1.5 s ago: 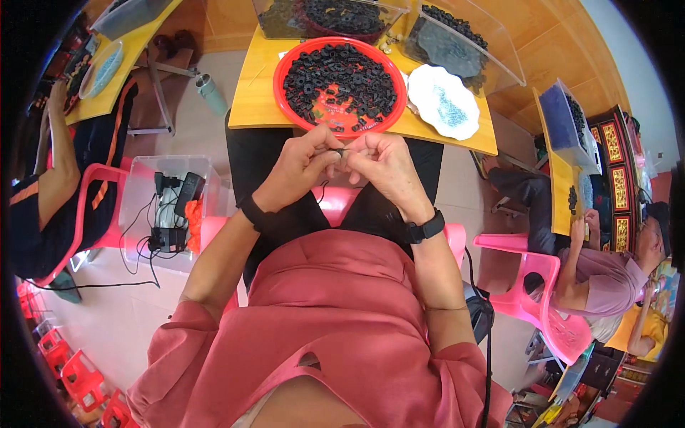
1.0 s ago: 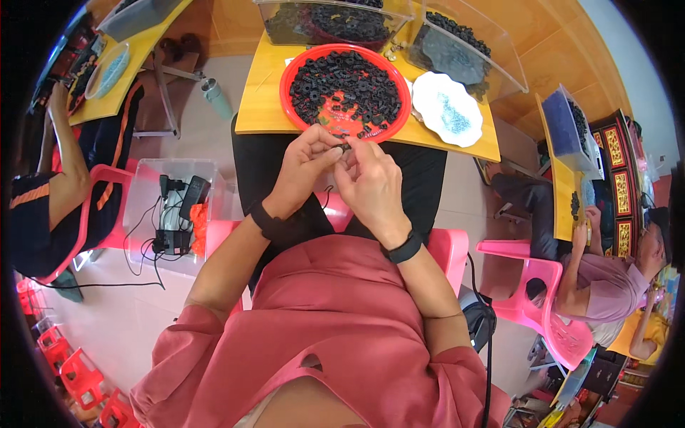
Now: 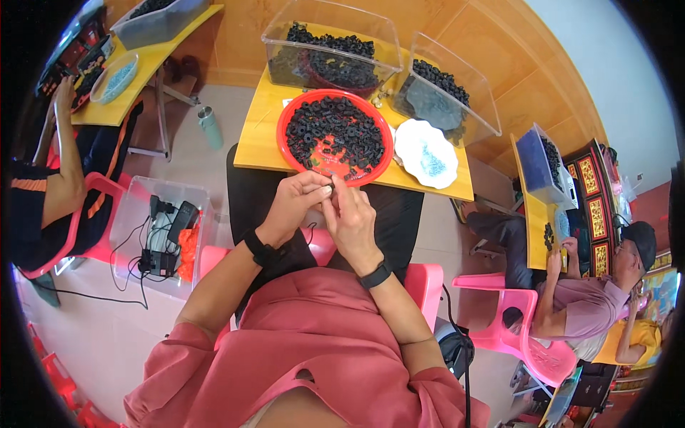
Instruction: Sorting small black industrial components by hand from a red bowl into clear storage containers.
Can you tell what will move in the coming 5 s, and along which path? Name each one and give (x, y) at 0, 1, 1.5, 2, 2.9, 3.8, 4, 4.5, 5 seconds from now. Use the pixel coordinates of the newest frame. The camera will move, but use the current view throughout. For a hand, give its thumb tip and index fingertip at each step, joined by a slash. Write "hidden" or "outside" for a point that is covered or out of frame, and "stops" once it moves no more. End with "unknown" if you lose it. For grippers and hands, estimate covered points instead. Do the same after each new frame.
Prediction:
small black plastic ring: (331, 186) (337, 183) (345, 191) (345, 199) (335, 179) (310, 158) (311, 163) (317, 167) (314, 169)
left hand: (326, 188)/(332, 184) (330, 188)/(335, 181) (338, 195)/(344, 190) (338, 203)/(345, 198) (331, 184)/(339, 182) (304, 158)/(313, 153) (307, 164)/(315, 161) (308, 168)/(318, 168) (310, 172)/(314, 168)
right hand: (329, 198)/(337, 175) (347, 176)/(336, 204) (353, 181)/(354, 212) (351, 185)/(354, 216) (343, 173)/(335, 176) (347, 160)/(350, 156) (333, 162)/(338, 158) (324, 175)/(325, 167) (321, 172)/(321, 179)

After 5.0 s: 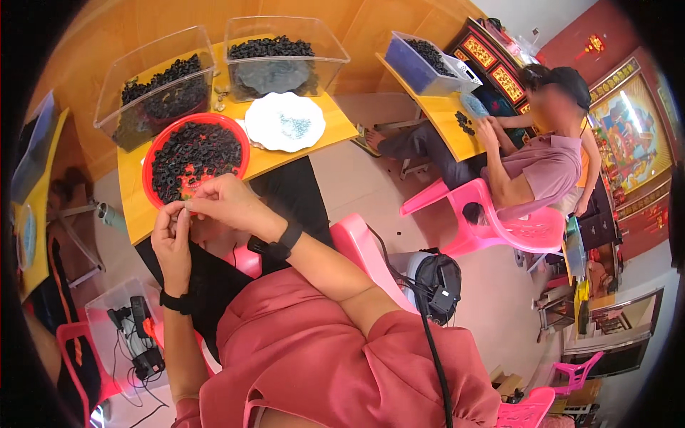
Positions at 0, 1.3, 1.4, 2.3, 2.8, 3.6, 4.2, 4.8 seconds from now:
small black plastic ring: (186, 205) (201, 204) (202, 204) (206, 206) (206, 210) (205, 204) stops
left hand: (185, 210)/(187, 204) (198, 209)/(198, 199) (199, 210)/(199, 199) (203, 211)/(200, 200) (207, 216)/(207, 212) (203, 209)/(202, 210) (199, 209)/(204, 204) (196, 210)/(199, 202)
right hand: (191, 205)/(198, 210) (215, 198)/(211, 195) (215, 200)/(211, 197) (217, 204)/(213, 202) (216, 208)/(214, 208) (211, 215)/(204, 192) (206, 219)/(196, 195) (205, 192)/(204, 220)

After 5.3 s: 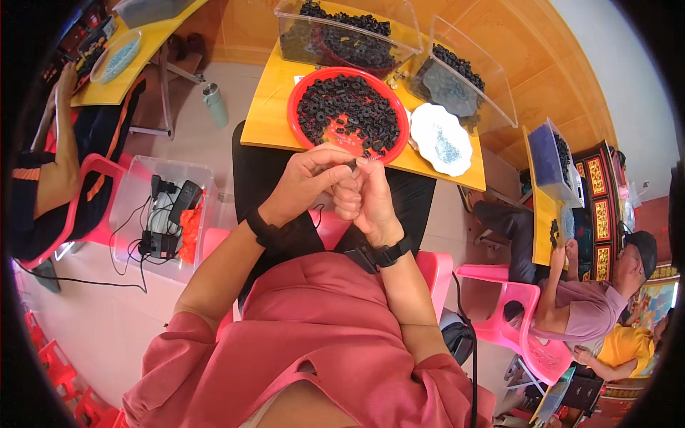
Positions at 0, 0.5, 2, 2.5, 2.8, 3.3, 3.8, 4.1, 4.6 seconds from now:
small black plastic ring: hidden hidden (363, 134) (321, 137) (321, 141) (323, 140) (333, 151) (326, 145) (316, 131)
left hand: (345, 168)/(352, 164) (344, 171)/(351, 169) (326, 148)/(331, 142) (314, 138)/(321, 130) (313, 136)/(321, 129) (314, 141)/(322, 131) (328, 151)/(331, 143) (320, 144)/(324, 137) (304, 136)/(312, 125)
right hand: (360, 155)/(361, 187) (356, 159)/(359, 191) (364, 141)/(373, 135) (352, 144)/(353, 139) (349, 140)/(349, 138) (342, 151)/(344, 150) (342, 152)/(341, 142) (334, 167)/(332, 133) (356, 125)/(356, 122)

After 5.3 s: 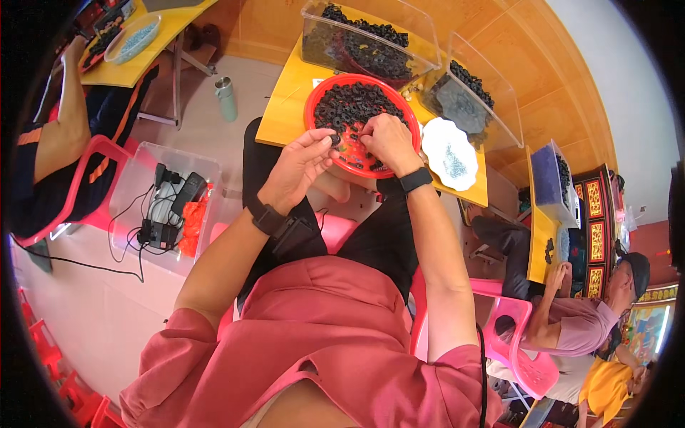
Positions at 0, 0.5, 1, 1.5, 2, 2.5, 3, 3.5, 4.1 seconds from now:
small black plastic ring: (335, 139) (340, 145) (348, 155) (349, 159) (346, 160) (352, 159) (356, 165) (365, 162) (377, 172)
tiny black plastic insert: hidden (360, 146) (354, 156) (354, 159) (352, 160) hidden hidden hidden hidden
left hand: (325, 139)/(332, 134) (331, 144)/(337, 138) (341, 155)/(346, 147) (346, 159)/(349, 153) (343, 161)/(344, 158) (343, 161)/(341, 158) (351, 162)/(356, 159) (358, 167)/(359, 162) (369, 176)/(375, 174)
right hand: (367, 138)/(367, 135) (366, 150)/(362, 142) (359, 161)/(362, 138) (358, 164)/(361, 144) (356, 164)/(371, 158) (349, 169)/(359, 153) (347, 174)/(360, 158) (374, 160)/(352, 171) (382, 165)/(378, 195)

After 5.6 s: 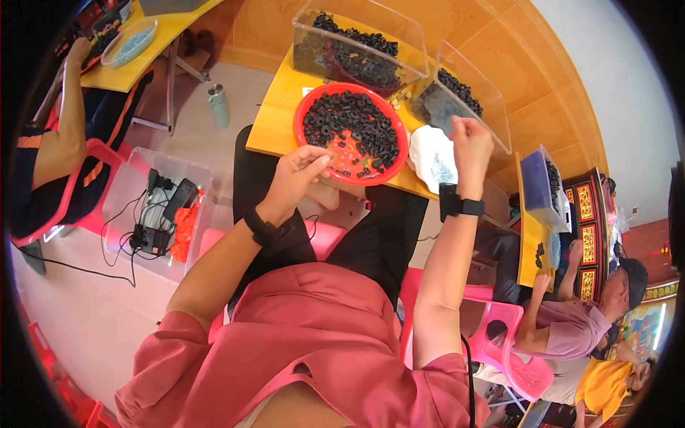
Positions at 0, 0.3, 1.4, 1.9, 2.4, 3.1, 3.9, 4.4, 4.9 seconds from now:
small black plastic ring: hidden (366, 137) (323, 147) (319, 148) (331, 159) (331, 157) (320, 144) (328, 153) (333, 160)
left hand: (325, 162)/(330, 159) (326, 159)/(331, 157) (319, 151)/(324, 145) (311, 147)/(316, 145) (329, 163)/(338, 154) (329, 162)/(332, 143) (315, 147)/(321, 138) (325, 157)/(333, 145) (329, 162)/(335, 154)
right hand: (456, 118)/(454, 126) (367, 140)/(369, 134) (350, 144)/(352, 145) (348, 147)/(350, 147) (358, 161)/(354, 153) (341, 171)/(342, 142) (348, 145)/(351, 142) (348, 157)/(344, 148) (346, 163)/(342, 146)

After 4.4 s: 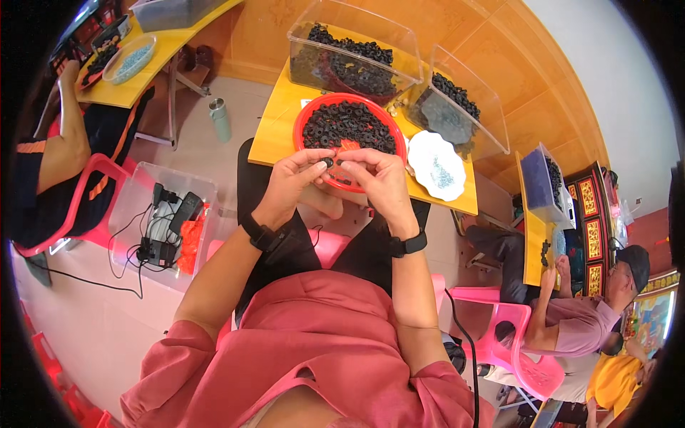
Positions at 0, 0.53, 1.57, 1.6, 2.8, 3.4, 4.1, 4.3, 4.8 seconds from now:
small black plastic ring: (327, 163) (332, 169) (333, 170) (336, 170) (354, 179) (363, 184) (347, 184) (346, 186) (524, 119)
left hand: (324, 166)/(331, 154) (328, 171)/(334, 163) (331, 174)/(333, 169) (331, 174)/(333, 169) (348, 186)/(351, 181) (355, 188)/(361, 185) (339, 185)/(348, 182) (338, 182)/(347, 181) (316, 158)/(328, 157)
right hand: (347, 165)/(342, 157) (345, 171)/(341, 155) (333, 182)/(340, 159) (331, 183)/(339, 158) (361, 173)/(345, 187) (370, 179)/(352, 203) (356, 174)/(353, 204) (353, 177)/(349, 204) (514, 114)/(502, 121)

